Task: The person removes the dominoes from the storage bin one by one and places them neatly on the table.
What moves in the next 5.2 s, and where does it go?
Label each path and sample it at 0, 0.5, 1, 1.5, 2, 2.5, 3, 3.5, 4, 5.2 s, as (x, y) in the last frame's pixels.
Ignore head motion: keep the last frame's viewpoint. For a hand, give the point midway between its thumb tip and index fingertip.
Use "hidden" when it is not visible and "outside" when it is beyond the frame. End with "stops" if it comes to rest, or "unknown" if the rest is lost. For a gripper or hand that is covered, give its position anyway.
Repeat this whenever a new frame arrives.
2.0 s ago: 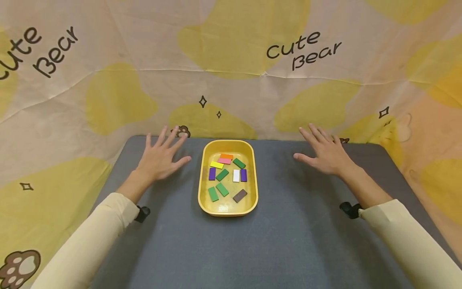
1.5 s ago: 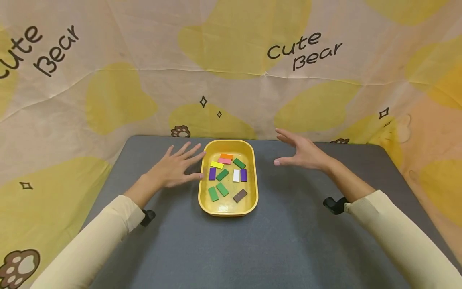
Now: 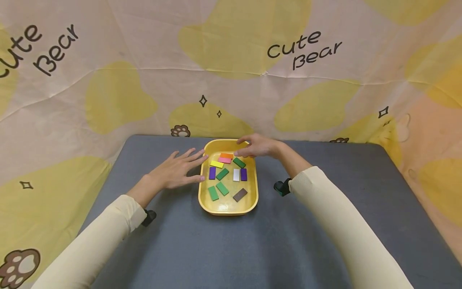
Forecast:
yellow domino: (217, 164) (217, 164) (217, 164) (217, 164) (214, 164) (214, 163) (212, 162) (212, 163) (222, 151) (275, 150)
right hand: (232, 149) (220, 150) (214, 154) (213, 156) (211, 155) (212, 156) (215, 158) (214, 157) (225, 147) (277, 149)

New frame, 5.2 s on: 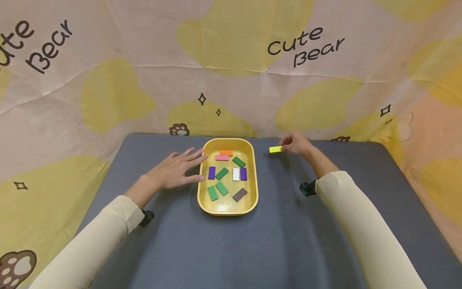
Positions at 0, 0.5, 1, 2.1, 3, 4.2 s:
right hand: (278, 148) (281, 154) (281, 154) (276, 142) (243, 134) (228, 150)

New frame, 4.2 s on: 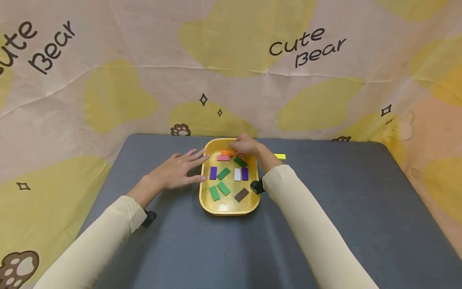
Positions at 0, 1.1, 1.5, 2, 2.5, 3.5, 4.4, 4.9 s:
orange domino: (227, 153) (215, 158) (213, 162) (212, 165) (213, 167) (223, 156) (269, 141) (288, 147)
right hand: (230, 150) (213, 151) (211, 155) (213, 160) (213, 164) (224, 151) (271, 138) (290, 145)

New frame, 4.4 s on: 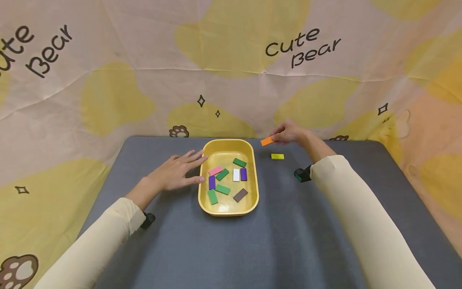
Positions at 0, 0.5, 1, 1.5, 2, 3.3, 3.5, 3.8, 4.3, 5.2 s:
orange domino: (267, 141) (286, 147) (294, 156) stops
right hand: (268, 138) (288, 145) (296, 153) (296, 154) (295, 156) (274, 138) (261, 137) (248, 133) (232, 144) (215, 159)

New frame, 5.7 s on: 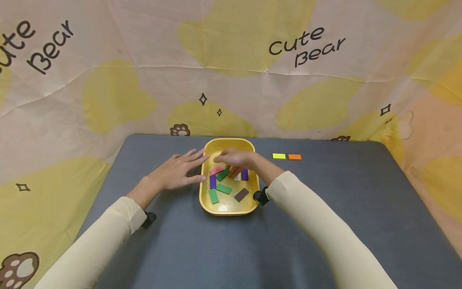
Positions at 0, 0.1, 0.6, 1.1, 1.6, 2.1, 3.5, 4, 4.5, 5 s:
pink domino: (216, 170) (216, 170) (215, 170) (216, 168) (215, 169) (218, 169) (259, 146) (275, 154) (280, 162) (281, 162)
right hand: (214, 160) (214, 160) (213, 167) (214, 166) (215, 167) (216, 164) (257, 141) (275, 148) (280, 157) (281, 158)

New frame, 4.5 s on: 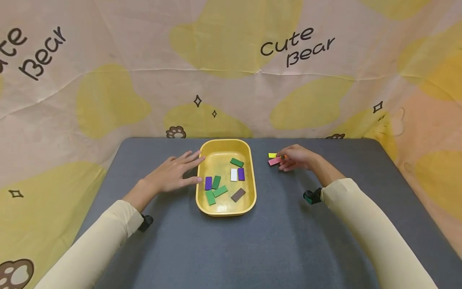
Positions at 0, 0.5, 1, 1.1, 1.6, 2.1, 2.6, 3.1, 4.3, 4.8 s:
right hand: (275, 157) (276, 157) (277, 159) (277, 158) (278, 158) (278, 156) (256, 150) (237, 154) (205, 167) (205, 169)

